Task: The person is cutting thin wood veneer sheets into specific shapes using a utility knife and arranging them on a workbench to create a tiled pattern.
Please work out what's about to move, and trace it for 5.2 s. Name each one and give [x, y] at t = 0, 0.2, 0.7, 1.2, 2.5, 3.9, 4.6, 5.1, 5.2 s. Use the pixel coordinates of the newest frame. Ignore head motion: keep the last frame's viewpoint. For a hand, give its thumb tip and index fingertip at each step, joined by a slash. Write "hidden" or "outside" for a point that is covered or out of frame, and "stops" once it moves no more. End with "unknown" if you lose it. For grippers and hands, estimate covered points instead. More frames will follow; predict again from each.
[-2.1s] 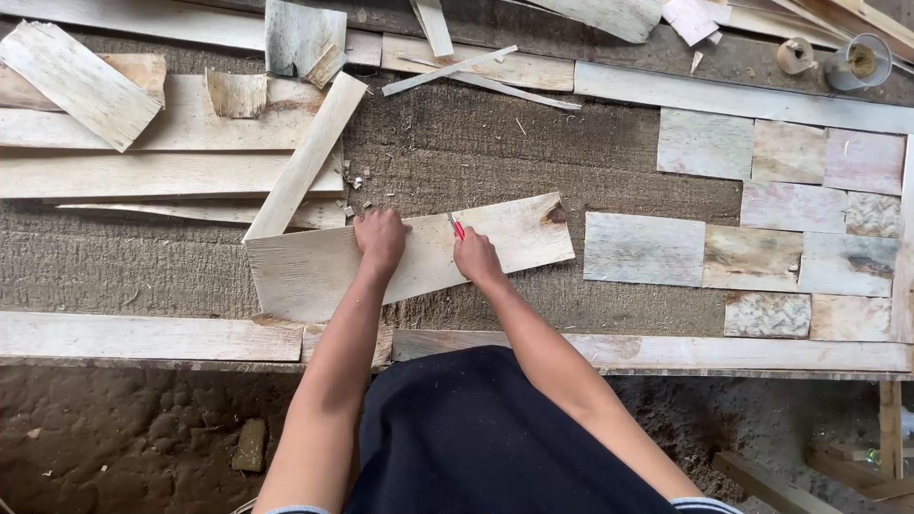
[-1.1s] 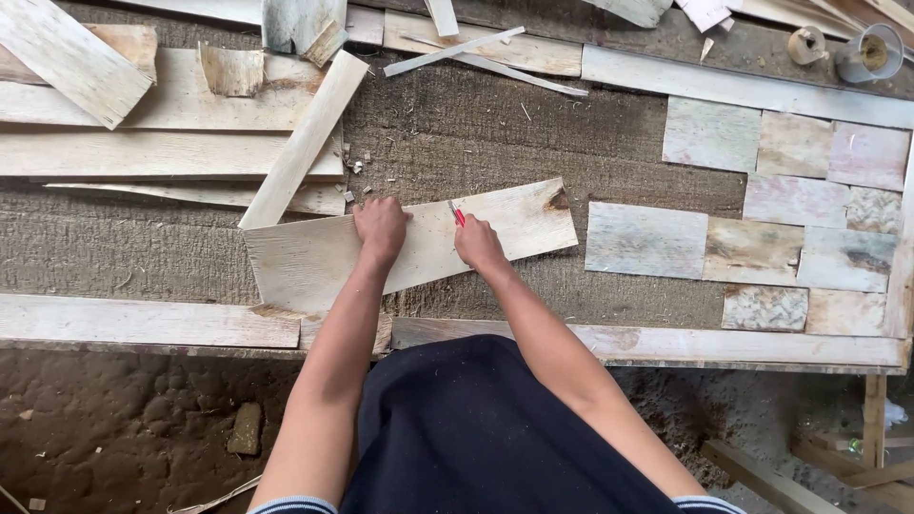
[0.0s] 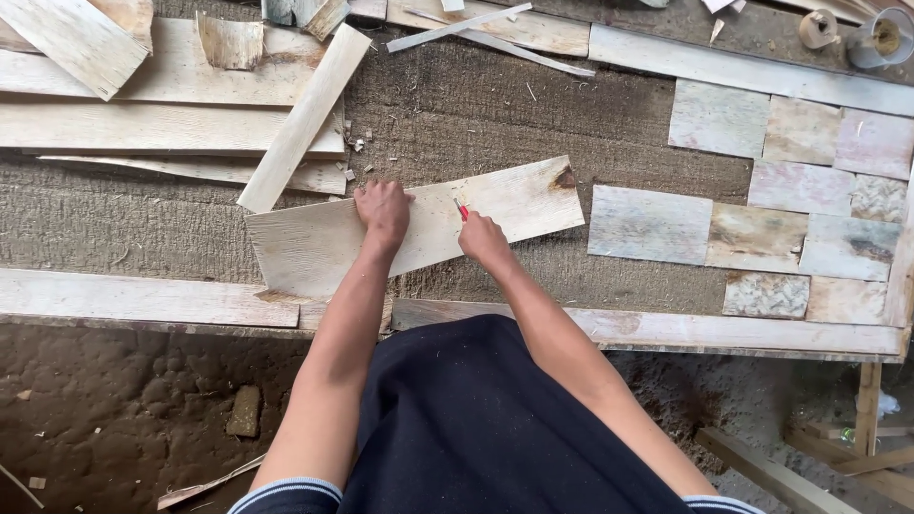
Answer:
red utility knife: [463, 213] [466, 222] [471, 238] [472, 248] [473, 271] [469, 278] [510, 301] [531, 271] [535, 259]
left hand: [410, 201]/[396, 199] [409, 201]/[395, 197] [407, 199]/[395, 196] [408, 200]/[394, 197] [417, 214]/[410, 189] [443, 262]/[445, 213] [431, 222]/[423, 207] [433, 192]/[428, 189] [432, 182]/[427, 180]
right hand: [464, 230]/[468, 232] [466, 241]/[471, 245] [467, 255]/[472, 259] [467, 266]/[472, 271] [469, 287]/[474, 290] [467, 293]/[470, 295] [506, 290]/[502, 292] [537, 237]/[533, 251] [538, 227]/[535, 239]

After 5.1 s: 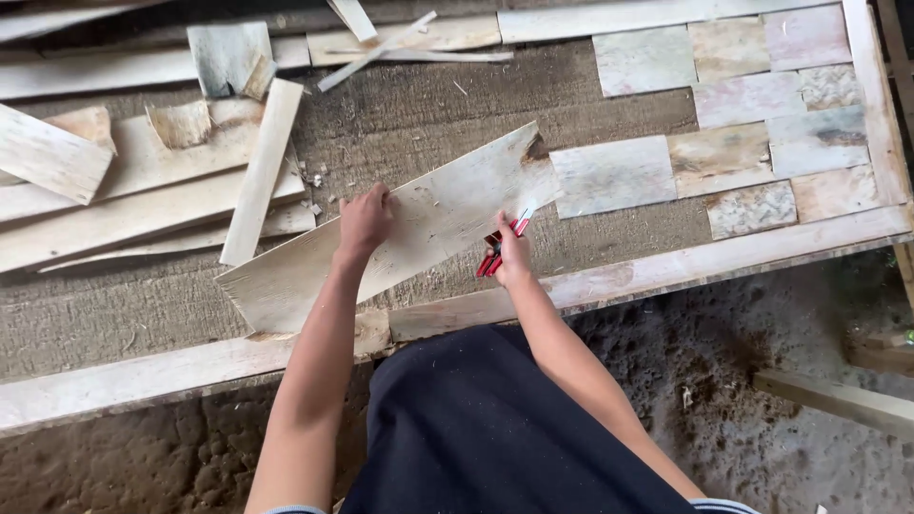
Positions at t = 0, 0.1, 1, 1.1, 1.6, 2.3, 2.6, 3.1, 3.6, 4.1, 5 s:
red utility knife: [503, 246] [503, 233] [492, 216] [492, 217] [490, 214] [485, 221] [481, 221] [490, 217] [484, 214] [448, 252] [452, 223]
long wide veneer sheet: [393, 234] [386, 225] [351, 221] [350, 221] [349, 221] [343, 224] [344, 225] [283, 245] [225, 258] stops
rectangular veneer piece with dark knot: hidden hidden hidden hidden hidden hidden hidden [466, 166] [463, 156] [425, 210] [410, 238]
left hand: [392, 200]/[389, 200] [387, 191]/[384, 191] [380, 155]/[360, 173] [378, 155]/[359, 173] [376, 151]/[356, 173] [374, 156]/[354, 179] [366, 154]/[351, 183] [360, 146]/[350, 180] [393, 166]/[383, 157] [398, 146]/[417, 175] [416, 172]/[416, 204]
right hand: [498, 212]/[500, 227] [496, 203]/[499, 216] [482, 191]/[482, 199] [482, 191]/[481, 199] [478, 189]/[476, 197] [474, 197]/[470, 202] [468, 198]/[468, 207] [478, 193]/[478, 199] [472, 186]/[473, 192] [424, 228]/[420, 237] [462, 180]/[476, 206]

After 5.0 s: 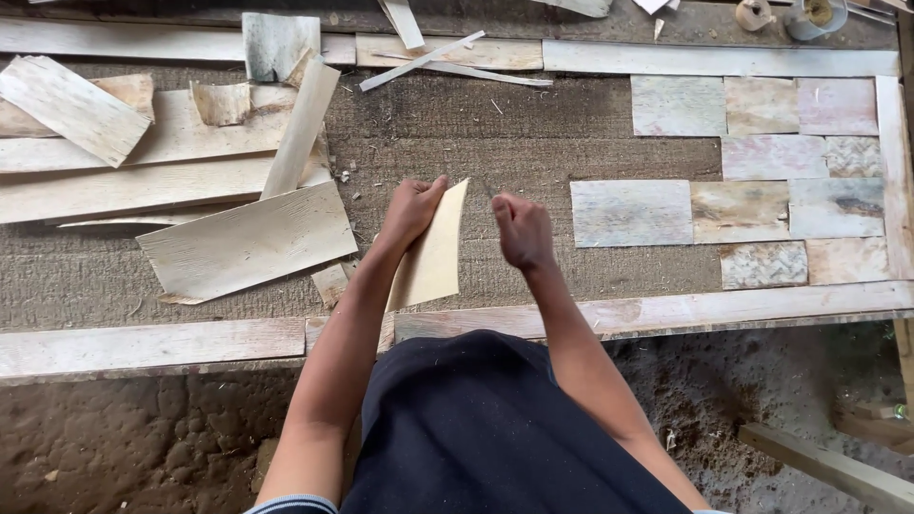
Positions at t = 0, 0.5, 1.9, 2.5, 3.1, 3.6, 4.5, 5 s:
red utility knife: [477, 240] [484, 223] [489, 206] [523, 220] [490, 221] [490, 219] [497, 210] [505, 200]
rectangular veneer piece with dark knot: [431, 248] [432, 247] [436, 254] [434, 218] [427, 188] [411, 194] [422, 211] [424, 226]
left hand: [447, 185]/[442, 215] [440, 183]/[439, 211] [450, 196]/[450, 220] [414, 165]/[406, 205] [446, 204]/[452, 200] [451, 204]/[458, 201] [459, 216]/[462, 216] [462, 236]/[465, 231]
right hand: [493, 199]/[502, 227] [479, 219]/[493, 243] [474, 198]/[493, 228] [484, 227]/[489, 222] [475, 215]/[488, 245] [471, 209]/[487, 242] [478, 202]/[494, 234] [487, 187]/[498, 222]

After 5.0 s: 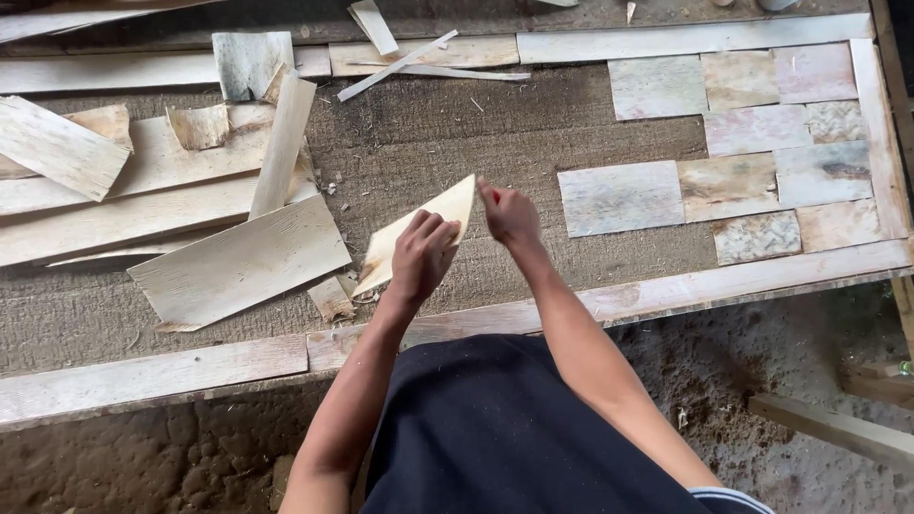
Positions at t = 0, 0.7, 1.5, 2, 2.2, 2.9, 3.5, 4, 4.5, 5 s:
red utility knife: [494, 197] [511, 258] [583, 272] [662, 272] [671, 271] [695, 263] [725, 259] [730, 255] [734, 252] [732, 262]
rectangular veneer piece with dark knot: [414, 231] [434, 233] [490, 234] [576, 250] [581, 267] [613, 272] [664, 263] [675, 260] [669, 259] [665, 260]
left hand: [453, 238]/[456, 233] [402, 200]/[389, 198] [429, 228]/[412, 222] [528, 253]/[518, 245] [525, 277]/[506, 254] [560, 292]/[540, 271] [624, 276]/[612, 258] [639, 275]/[629, 254] [634, 276]/[627, 267] [622, 280]/[613, 265]
right hand: [475, 186]/[489, 220] [485, 256]/[490, 257] [560, 258]/[568, 250] [639, 256]/[643, 248] [649, 262]/[652, 251] [679, 256]/[676, 247] [710, 251]/[708, 245] [719, 250]/[712, 243] [718, 255]/[715, 252] [717, 266]/[714, 261]

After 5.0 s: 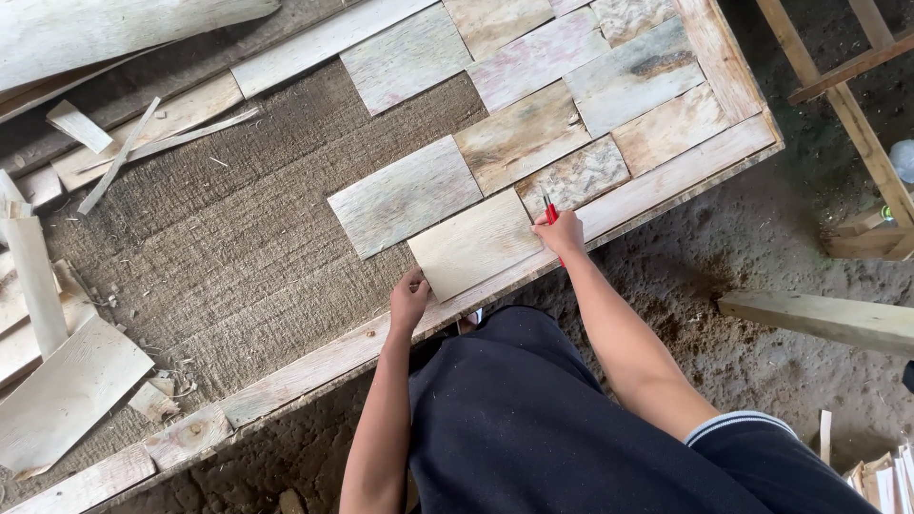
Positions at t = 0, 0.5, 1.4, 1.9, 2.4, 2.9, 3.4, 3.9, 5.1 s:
red utility knife: [551, 218] [554, 220] [552, 219] [555, 224] [555, 224] [565, 232] [561, 236] [561, 261] [310, 276]
rectangular veneer piece with dark knot: [474, 244] [474, 243] [474, 243] [475, 241] [476, 242] [475, 244] [474, 243] [472, 249] [251, 310]
left hand: [427, 284]/[421, 268] [428, 284]/[421, 267] [426, 283]/[421, 268] [426, 283]/[421, 266] [429, 286]/[422, 267] [434, 282]/[419, 266] [446, 279]/[425, 253] [431, 284]/[417, 274] [227, 334]/[216, 316]
right hand: [535, 229]/[534, 223] [534, 231]/[535, 225] [533, 231]/[533, 224] [534, 229]/[533, 221] [537, 228]/[537, 224] [551, 237]/[551, 237] [545, 248]/[547, 252] [538, 253]/[542, 251] [281, 293]/[296, 276]

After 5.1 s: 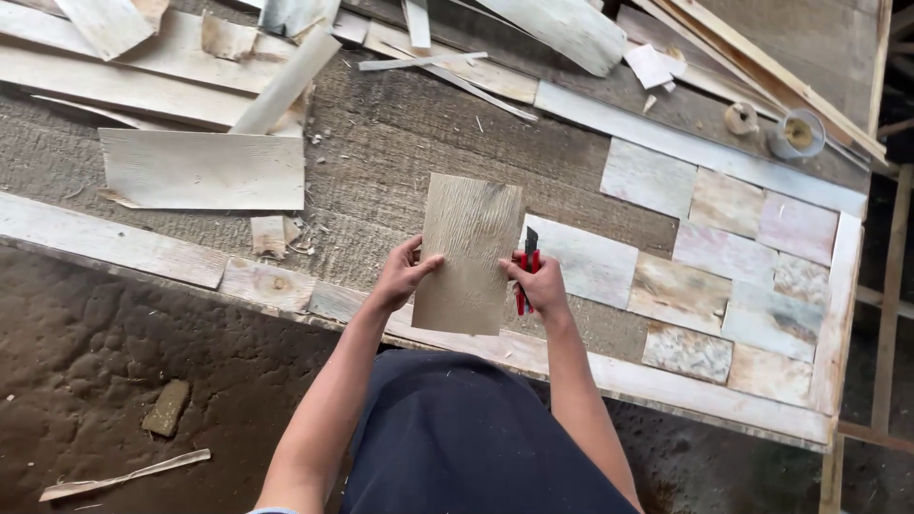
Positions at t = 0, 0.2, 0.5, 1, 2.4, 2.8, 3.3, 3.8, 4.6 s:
red utility knife: [527, 270] [511, 262] [490, 264] [482, 263] [472, 258] [473, 258] [468, 256] [463, 249] [466, 245]
rectangular veneer piece with dark knot: [467, 254] [444, 243] [429, 229] [427, 220] [418, 172] [403, 223] [416, 207] [412, 205] [410, 214]
left hand: [445, 257]/[443, 237] [422, 247]/[418, 228] [404, 233]/[402, 214] [385, 215]/[391, 209] [352, 190]/[351, 175] [352, 174]/[350, 152] [371, 205]/[377, 156] [382, 210]/[375, 168] [396, 219]/[384, 191]
right hand: [500, 263]/[509, 258] [481, 256]/[491, 248] [466, 256]/[473, 245] [457, 253]/[467, 245] [479, 225]/[476, 232] [449, 246]/[454, 240] [446, 242]/[456, 238] [447, 233]/[448, 227] [453, 227]/[454, 228]

